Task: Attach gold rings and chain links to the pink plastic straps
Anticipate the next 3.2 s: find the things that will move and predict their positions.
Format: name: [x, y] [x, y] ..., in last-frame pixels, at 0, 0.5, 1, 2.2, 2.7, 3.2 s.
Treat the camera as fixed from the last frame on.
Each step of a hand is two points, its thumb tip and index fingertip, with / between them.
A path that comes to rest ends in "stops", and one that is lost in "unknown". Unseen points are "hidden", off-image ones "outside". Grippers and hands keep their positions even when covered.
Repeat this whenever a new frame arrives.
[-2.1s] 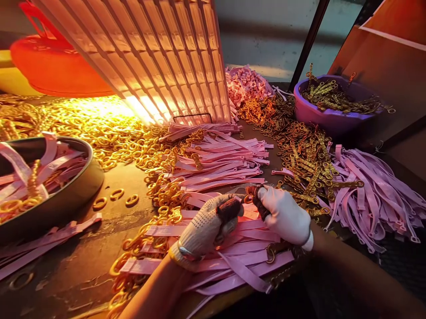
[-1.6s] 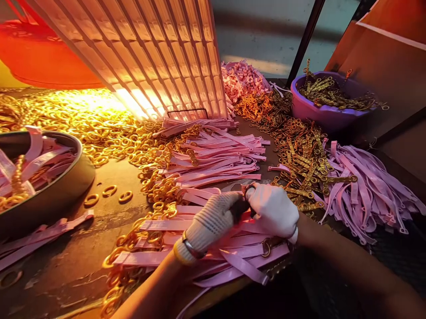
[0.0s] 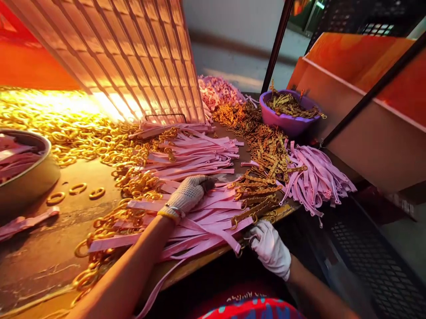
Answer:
gold chain link: hidden hidden hidden [210, 168] [217, 178] [236, 180]
left hand: [214, 183]/[213, 188] [200, 168]/[205, 175] unknown
right hand: [254, 236]/[251, 239] [265, 185]/[263, 182] [255, 144]/[257, 141] [204, 177]/[200, 168] [223, 183]/[216, 182] [235, 188]/[234, 191]

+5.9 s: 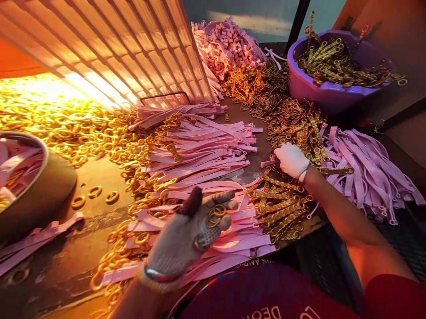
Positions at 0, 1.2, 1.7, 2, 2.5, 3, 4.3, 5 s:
gold chain link: hidden hidden [246, 201] [244, 196] [262, 182] [239, 195] hidden hidden
pink plastic strap: hidden hidden hidden hidden [203, 172] [188, 205] hidden hidden
left hand: [205, 192]/[229, 195] [236, 213]/[229, 190] [242, 215]/[236, 199] [240, 192]/[243, 186] [242, 166]/[244, 162] [232, 196]/[228, 213] [232, 233]/[240, 213] [235, 236]/[249, 241]

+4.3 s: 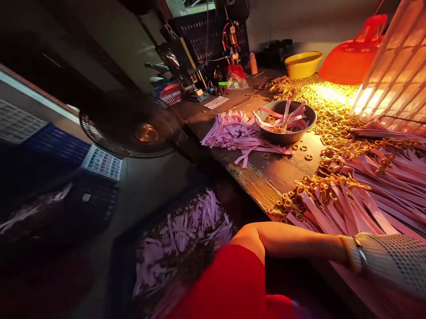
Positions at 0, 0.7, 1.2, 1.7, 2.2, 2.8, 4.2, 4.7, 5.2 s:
pink plastic strap: hidden hidden [421, 235] [389, 221] hidden hidden hidden hidden hidden
left hand: outside outside [376, 194]/[386, 201] outside outside outside outside outside outside

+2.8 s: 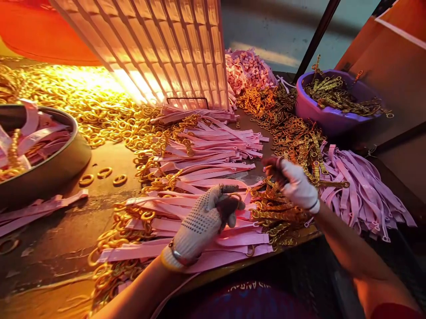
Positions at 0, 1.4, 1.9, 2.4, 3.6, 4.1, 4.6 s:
gold chain link: [272, 174] [238, 193] [243, 200] [265, 180] [237, 197] [253, 194] hidden
pink plastic strap: hidden hidden hidden [211, 165] [203, 177] [217, 195] hidden
left hand: [239, 196]/[239, 189] [234, 205]/[237, 208] [237, 202]/[236, 212] [258, 166]/[256, 167] [235, 209]/[235, 219] [207, 199]/[204, 196] unknown
right hand: [274, 171]/[266, 163] [236, 206]/[227, 197] [239, 221]/[244, 215] [271, 196]/[263, 180] [246, 213]/[238, 204] [253, 213]/[252, 206] [285, 168]/[283, 166]

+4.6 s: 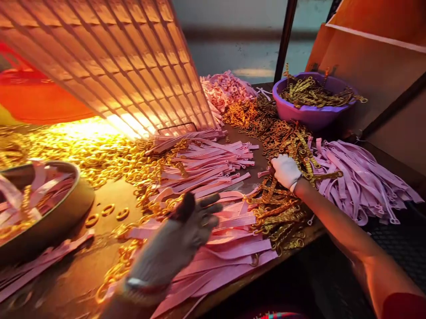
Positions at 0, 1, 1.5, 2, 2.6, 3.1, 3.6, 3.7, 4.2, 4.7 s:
gold chain link: hidden [240, 212] [255, 195] [264, 185] [232, 207] [237, 207] [241, 205] [241, 205] [240, 215] hidden
pink plastic strap: hidden hidden hidden [207, 181] [188, 202] [199, 198] [203, 200] [204, 201] [200, 194] [215, 213]
right hand: [276, 169]/[274, 168] [249, 227]/[243, 226] [267, 212]/[259, 209] [276, 199]/[266, 192] [244, 220]/[238, 216] [250, 223]/[239, 214] [246, 222]/[238, 210] [249, 219]/[240, 210] [245, 221]/[246, 219] [284, 167]/[284, 168]

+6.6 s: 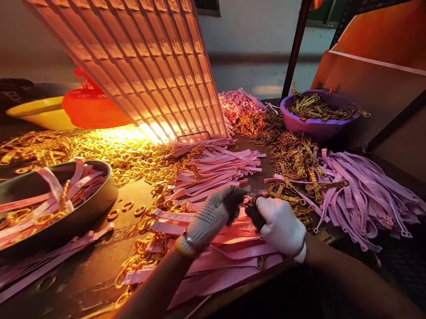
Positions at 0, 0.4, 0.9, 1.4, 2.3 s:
gold chain link: [250, 200] [265, 191] [250, 201] [243, 204] [264, 197]
pink plastic strap: hidden [208, 185] [212, 185] [202, 195] [231, 201]
left hand: [240, 194]/[244, 195] [246, 182]/[246, 180] [233, 189]/[230, 206] [242, 216]/[242, 222] [229, 200]/[223, 208]
right hand: [256, 214]/[255, 216] [270, 199]/[265, 200] [259, 213]/[251, 207] [256, 217]/[248, 211] [272, 209]/[267, 205]

